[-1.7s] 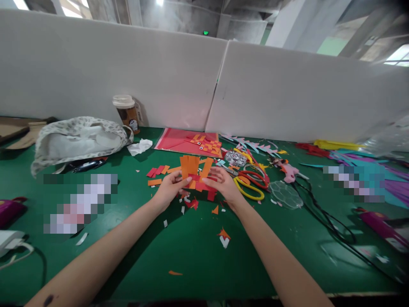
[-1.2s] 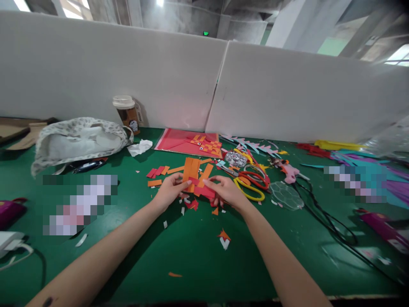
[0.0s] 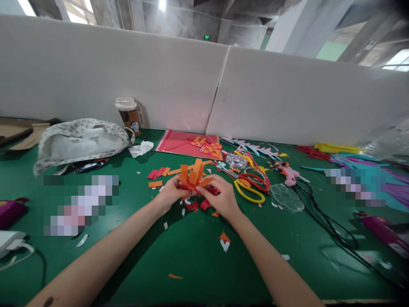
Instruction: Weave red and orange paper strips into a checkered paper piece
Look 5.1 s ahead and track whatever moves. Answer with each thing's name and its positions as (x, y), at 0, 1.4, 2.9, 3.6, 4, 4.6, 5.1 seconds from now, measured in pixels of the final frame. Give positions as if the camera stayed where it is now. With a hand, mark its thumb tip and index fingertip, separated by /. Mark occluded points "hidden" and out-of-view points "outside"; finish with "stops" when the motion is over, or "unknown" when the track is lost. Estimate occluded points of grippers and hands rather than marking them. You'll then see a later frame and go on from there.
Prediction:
red and orange woven paper piece: (196, 181) (202, 191) (206, 200) (201, 188) (200, 185) (204, 197) (204, 197)
left hand: (197, 194)/(194, 181) (195, 188)/(195, 172) (199, 198)/(203, 179) (192, 186)/(193, 171) (191, 186)/(192, 171) (198, 196)/(202, 180) (199, 196)/(204, 181)
right hand: (199, 187)/(202, 189) (203, 188)/(206, 171) (209, 180)/(211, 176) (212, 182)/(207, 183) (212, 183)/(205, 182) (207, 180)/(211, 173) (205, 182)/(208, 178)

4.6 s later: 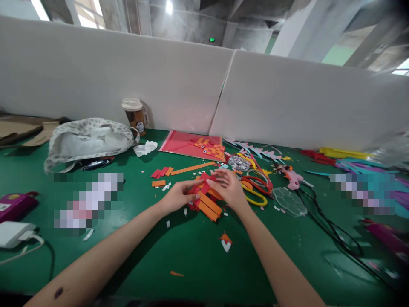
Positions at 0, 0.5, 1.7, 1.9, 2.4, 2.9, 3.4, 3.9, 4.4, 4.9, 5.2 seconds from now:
red and orange woven paper piece: (207, 198) (207, 198) (203, 196) (203, 197) (202, 196) (203, 196) (200, 195) (199, 193) (198, 193) (202, 201) (203, 202)
left hand: (201, 197)/(205, 181) (202, 197)/(207, 181) (198, 184)/(202, 184) (198, 184)/(201, 185) (199, 186)/(201, 186) (202, 191)/(202, 191) (201, 188)/(202, 186) (197, 182)/(198, 187) (196, 182)/(193, 190) (201, 191)/(188, 198) (202, 193)/(193, 201)
right hand: (210, 181)/(214, 174) (208, 183)/(211, 179) (205, 183)/(208, 179) (205, 183)/(209, 179) (204, 183)/(208, 179) (203, 184)/(207, 180) (201, 185)/(205, 182) (202, 186)/(203, 186) stops

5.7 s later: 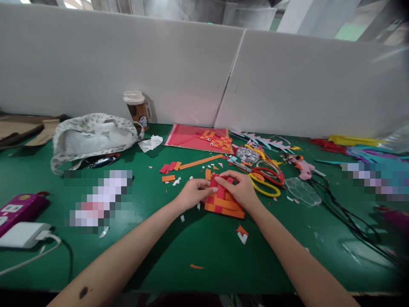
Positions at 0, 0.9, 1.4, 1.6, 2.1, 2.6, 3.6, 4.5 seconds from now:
red and orange woven paper piece: (221, 197) (218, 194) (215, 190) (215, 190) (215, 189) (216, 188) (215, 189) (223, 200)
long red paper strip: hidden hidden hidden hidden hidden (218, 191) (217, 192) (226, 210)
left hand: (220, 190)/(214, 195) (218, 187)/(217, 191) (215, 181)/(215, 183) (214, 181)/(215, 182) (214, 182)/(213, 184) (211, 177)/(208, 181) (209, 177)/(207, 181) (216, 187)/(212, 184)
right hand: (217, 178)/(219, 180) (217, 180)/(220, 180) (220, 185)/(218, 178) (221, 184)/(219, 176) (220, 186)/(218, 178) (217, 193)/(216, 187) (218, 187)/(218, 185) (219, 186)/(217, 176)

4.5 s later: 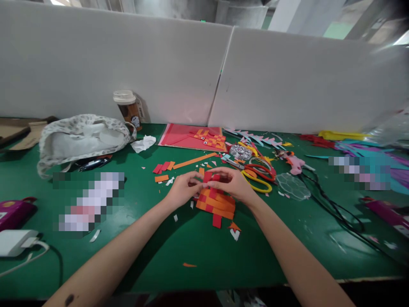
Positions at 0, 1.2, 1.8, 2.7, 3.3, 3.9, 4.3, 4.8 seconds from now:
red and orange woven paper piece: (215, 197) (217, 197) (214, 192) (212, 198) (211, 191) (208, 182) (206, 177) (205, 175)
long red paper strip: (217, 207) (217, 210) (215, 209) (213, 216) (213, 212) (217, 208) (216, 206) (216, 204)
left hand: (207, 185)/(204, 183) (210, 190)/(207, 182) (209, 188)/(204, 184) (208, 193)/(203, 186) (206, 187)/(201, 179) (205, 180)/(196, 173) (202, 175)/(194, 169) (200, 173)/(193, 169)
right hand: (210, 184)/(209, 174) (213, 177)/(213, 176) (213, 182)/(215, 173) (212, 175)/(215, 179) (210, 179)/(213, 178) (210, 183)/(211, 173) (211, 179)/(213, 167) (210, 175)/(212, 173)

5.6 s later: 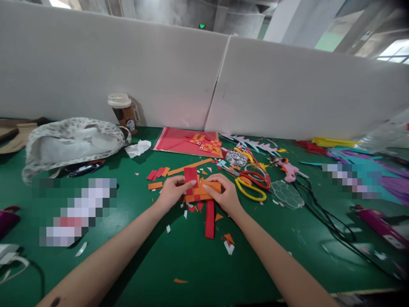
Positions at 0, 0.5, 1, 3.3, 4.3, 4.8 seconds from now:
red and orange woven paper piece: (199, 188) (204, 199) (204, 200) (201, 191) (196, 180) (197, 178)
long red paper strip: (210, 217) (206, 235) (206, 235) hidden hidden hidden
left hand: (197, 183)/(195, 185) (202, 193)/(193, 201) (201, 194)/(200, 197) (198, 184)/(196, 186) (192, 176)/(187, 179) (193, 177)/(190, 177)

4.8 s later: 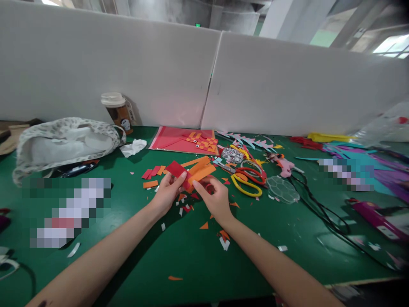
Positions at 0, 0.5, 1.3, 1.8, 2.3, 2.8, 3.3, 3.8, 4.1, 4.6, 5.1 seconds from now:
red and orange woven paper piece: (191, 174) (199, 178) (202, 187) (203, 187) (202, 181) (202, 181) (203, 186) (204, 188) (203, 187) (195, 176) (191, 183)
left hand: (187, 173)/(184, 174) (193, 180)/(193, 179) (197, 184)/(195, 187) (198, 186)/(194, 184) (198, 187)/(193, 183) (198, 186)/(193, 181) (198, 187)/(193, 186) (198, 187)/(192, 185) (199, 190)/(193, 186) (193, 181)/(189, 176) (197, 186)/(197, 183)
right hand: (197, 183)/(199, 186) (203, 179)/(202, 180) (202, 180)/(204, 175) (204, 179)/(205, 177) (195, 191)/(201, 180) (197, 192)/(202, 181) (203, 182)/(205, 176) (203, 183)/(206, 173) (201, 184)/(206, 171) (201, 185)/(207, 169) (197, 191)/(201, 178)

